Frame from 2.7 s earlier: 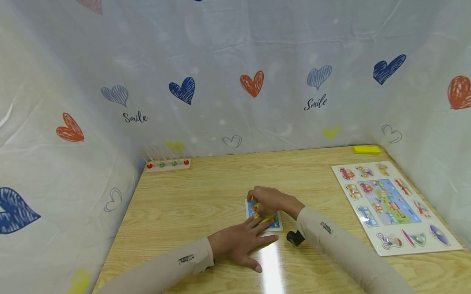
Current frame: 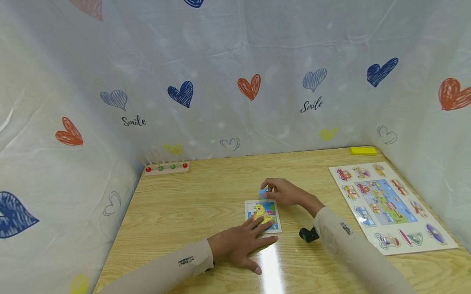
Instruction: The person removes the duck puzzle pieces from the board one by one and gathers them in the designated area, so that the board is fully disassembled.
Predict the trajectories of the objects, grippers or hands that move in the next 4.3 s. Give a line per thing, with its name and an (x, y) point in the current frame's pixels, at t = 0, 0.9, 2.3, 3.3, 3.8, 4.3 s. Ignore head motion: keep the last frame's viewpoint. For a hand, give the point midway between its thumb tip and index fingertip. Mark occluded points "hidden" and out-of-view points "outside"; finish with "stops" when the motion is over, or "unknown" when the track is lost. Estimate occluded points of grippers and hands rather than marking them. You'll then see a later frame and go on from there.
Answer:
blue and orange corner puzzle piece: (263, 194) (282, 195) (286, 195) stops
right hand: (261, 193) (280, 192) (285, 194) (284, 193) (273, 197) (263, 204)

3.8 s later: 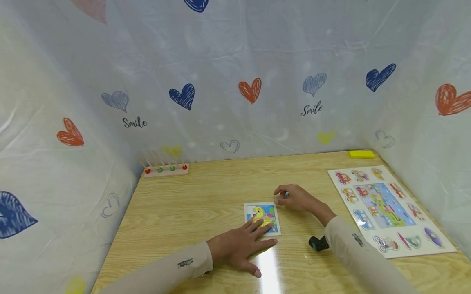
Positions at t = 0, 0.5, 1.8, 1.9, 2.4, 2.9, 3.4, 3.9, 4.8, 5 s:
yellow duck-head puzzle piece: (260, 210) (260, 210) (259, 210) (259, 210) (259, 208) (259, 208) (260, 207) (260, 206) (266, 203) (269, 202)
right hand: (272, 199) (263, 206) (255, 212) (255, 213) (254, 211) (254, 210) (254, 208) (255, 206) (262, 203) (266, 201)

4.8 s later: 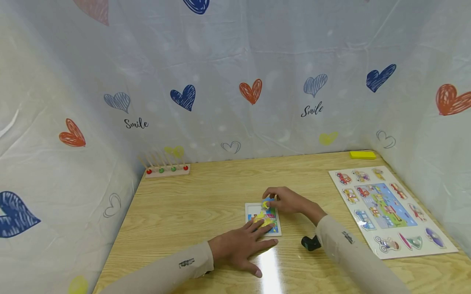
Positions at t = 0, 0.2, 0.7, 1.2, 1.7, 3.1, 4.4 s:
yellow duck-head puzzle piece: (267, 203) (270, 202) (278, 202) (287, 200) (293, 199) (299, 197) (299, 197)
right hand: (263, 203) (267, 202) (275, 199) (284, 199) (293, 198) (299, 197) (300, 196)

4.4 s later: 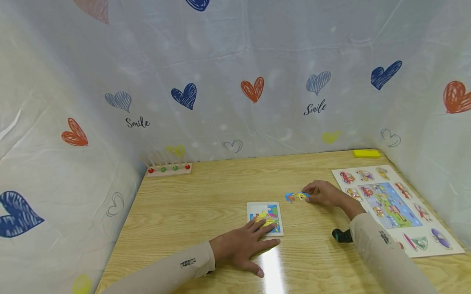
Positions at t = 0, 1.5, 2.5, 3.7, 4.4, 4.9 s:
right hand: (303, 196) (277, 207) (270, 216) (268, 214) stops

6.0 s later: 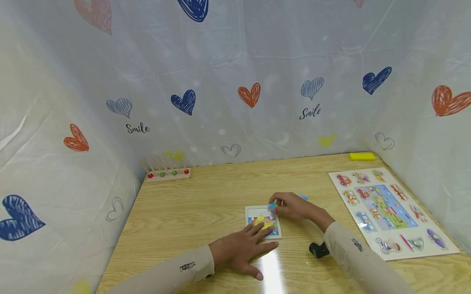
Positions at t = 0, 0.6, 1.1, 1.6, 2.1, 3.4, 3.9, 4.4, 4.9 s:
blue and green corner puzzle piece: (272, 207) (280, 207) (291, 204) (302, 201) (311, 198) stops
right hand: (270, 208) (277, 208) (289, 204) (300, 200) (309, 196) (312, 198) (311, 198) (311, 198) (312, 194)

